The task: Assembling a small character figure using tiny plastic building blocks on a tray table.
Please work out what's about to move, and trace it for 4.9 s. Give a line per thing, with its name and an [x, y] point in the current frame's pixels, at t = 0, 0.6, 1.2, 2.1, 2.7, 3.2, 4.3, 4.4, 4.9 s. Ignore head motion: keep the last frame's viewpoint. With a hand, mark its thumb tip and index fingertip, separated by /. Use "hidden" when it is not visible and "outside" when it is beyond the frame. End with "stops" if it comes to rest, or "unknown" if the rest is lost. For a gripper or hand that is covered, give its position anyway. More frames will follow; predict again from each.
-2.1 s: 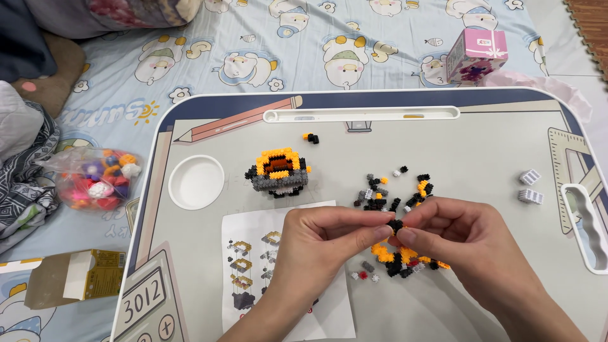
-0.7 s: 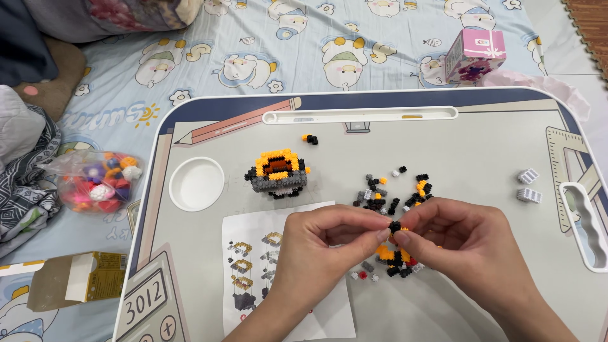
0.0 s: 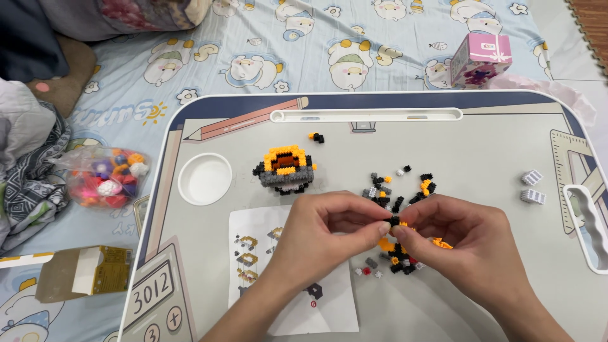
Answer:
orange and black block ring: [395, 237] [380, 243] [385, 246] [372, 229] [363, 231] [322, 219] [358, 241] [359, 239] [365, 230]
small black block: hidden hidden hidden hidden hidden hidden [397, 211] [393, 214] [382, 210]
left hand: [388, 229]/[390, 218] [369, 242]/[372, 237] [369, 241]/[379, 225] [363, 225]/[366, 217] [366, 225]/[366, 216] [322, 202]/[334, 190] [360, 234]/[377, 215] [360, 234]/[377, 208] [356, 229]/[373, 205]
right hand: [397, 234]/[402, 228] [386, 237]/[389, 231] [391, 221]/[386, 229] [391, 225]/[376, 207] [380, 233]/[376, 220] [356, 236]/[353, 223] [406, 218]/[398, 206] [402, 216]/[389, 210] [390, 214]/[381, 216]

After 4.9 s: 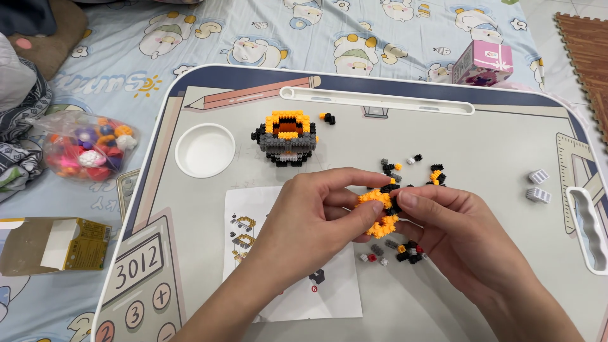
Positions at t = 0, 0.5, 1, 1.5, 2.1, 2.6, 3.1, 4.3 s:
orange and black block ring: [380, 212] [381, 214] [380, 216] [382, 216] [372, 208] [375, 220] stops
left hand: [379, 204]/[394, 183] [380, 208]/[394, 189] [380, 207]/[394, 189] [384, 210]/[398, 191] [389, 213]/[383, 199] [385, 227]/[385, 202] [379, 231]/[381, 206] [373, 238]/[373, 201]
right hand: [403, 199]/[393, 200] [407, 200]/[396, 204] [405, 201]/[395, 205] [408, 204]/[403, 206] [393, 218]/[386, 194] [394, 215]/[394, 193] [386, 224]/[385, 200] [392, 220]/[389, 201]

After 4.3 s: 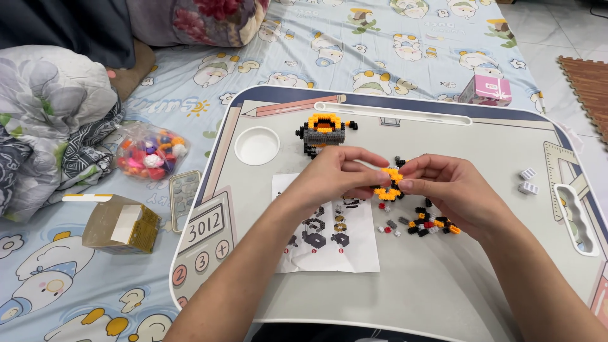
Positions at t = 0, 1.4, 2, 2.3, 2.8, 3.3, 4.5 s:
orange and black block ring: [389, 184] [390, 176] [399, 167] [401, 165] [405, 160] [404, 158] [401, 169]
block character figure with gray goggles: [323, 133] [323, 133] [327, 129] [340, 143] [358, 158] stops
paper instruction sheet: [324, 222] [324, 222] [324, 222] [324, 222] [320, 235] stops
left hand: [389, 182]/[389, 166] [380, 175]/[378, 158] [343, 140]/[340, 105] [329, 168]/[336, 110] [354, 177]/[361, 135] [356, 178]/[346, 147] [358, 183]/[351, 154]
right hand: [403, 188]/[401, 176] [387, 195]/[388, 158] [396, 186]/[401, 152] [399, 182]/[401, 150] [404, 177]/[406, 145] [404, 174]/[404, 143] [407, 185]/[400, 154]

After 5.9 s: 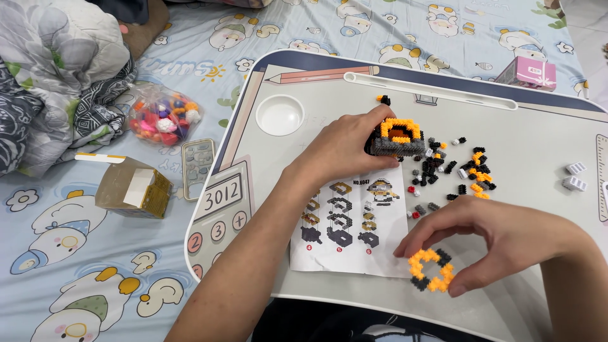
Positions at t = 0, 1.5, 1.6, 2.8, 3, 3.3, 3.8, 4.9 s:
orange and black block ring: [431, 270] [433, 160] [427, 161] [412, 145] [411, 145] [410, 145] [410, 144] [407, 131]
left hand: [394, 164]/[390, 131] [417, 190]/[429, 136] [416, 179]/[426, 134] [409, 167]/[412, 128] [412, 166]/[413, 128] [408, 167]/[412, 128] [409, 166]/[410, 130] [407, 147]/[410, 116]
right hand: [445, 294]/[404, 258] [432, 189]/[432, 138] [428, 190]/[428, 137] [436, 142]/[432, 151] [436, 143]/[431, 149] [430, 143]/[432, 155] [427, 143]/[433, 155] [428, 126]/[428, 144]

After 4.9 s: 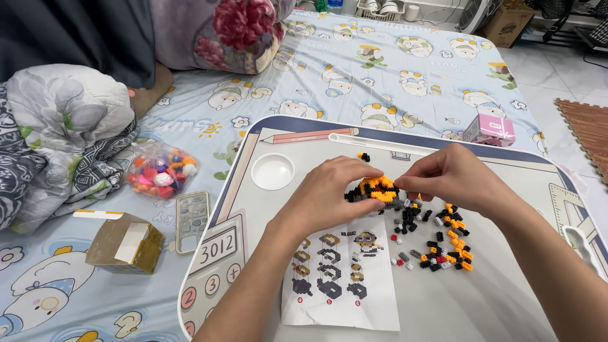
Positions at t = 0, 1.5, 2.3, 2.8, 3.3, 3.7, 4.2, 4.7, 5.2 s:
orange and black block ring: [381, 188] [376, 191] [402, 190] [404, 215] [403, 218] [405, 227] [409, 220] [416, 230] [421, 232]
block character figure with gray goggles: [373, 195] [371, 197] [391, 172] [396, 183] [398, 184] [401, 193] [402, 184] [411, 193] [420, 193]
left hand: [381, 203]/[382, 176] [370, 210]/[369, 185] [401, 213]/[389, 138] [411, 226]/[391, 143] [409, 225]/[394, 144] [409, 236]/[407, 151] [412, 228]/[397, 140] [422, 245]/[407, 147] [425, 243]/[409, 147]
right hand: [398, 183]/[400, 199] [385, 195]/[377, 189] [414, 208]/[409, 168] [416, 229]/[415, 194] [416, 230]/[436, 175] [419, 241]/[419, 181] [424, 231]/[425, 176] [423, 241]/[439, 189] [441, 245]/[444, 183]

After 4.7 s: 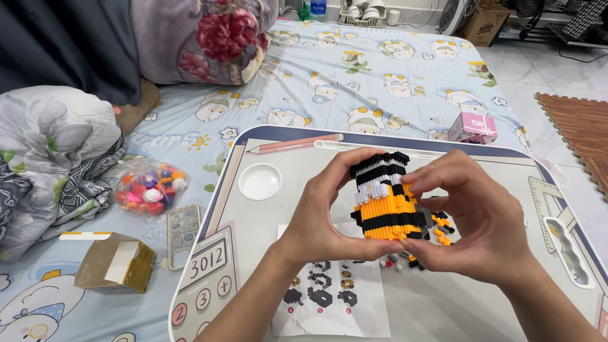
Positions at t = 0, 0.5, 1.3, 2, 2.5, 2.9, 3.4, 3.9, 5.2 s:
orange and black block ring: [394, 233] [399, 234] [397, 236] [398, 244] [395, 245] [399, 246] [403, 231] [398, 242] [413, 255]
block character figure with gray goggles: [388, 197] [396, 197] [391, 197] [394, 204] [392, 204] [399, 203] [398, 189] [397, 199] [410, 214]
left hand: [399, 248]/[381, 153] [401, 246]/[382, 152] [397, 252]/[373, 153] [395, 254]/[391, 159] [397, 260]/[387, 157] [401, 255]/[388, 154] [401, 245]/[372, 154] [406, 257]/[385, 155] [409, 264]/[402, 162]
right hand: [403, 243]/[414, 191] [420, 246]/[419, 185] [415, 246]/[420, 195] [396, 247]/[400, 206] [405, 258]/[411, 193] [410, 250]/[412, 206] [421, 245]/[427, 165] [414, 252]/[418, 193] [417, 263]/[425, 161]

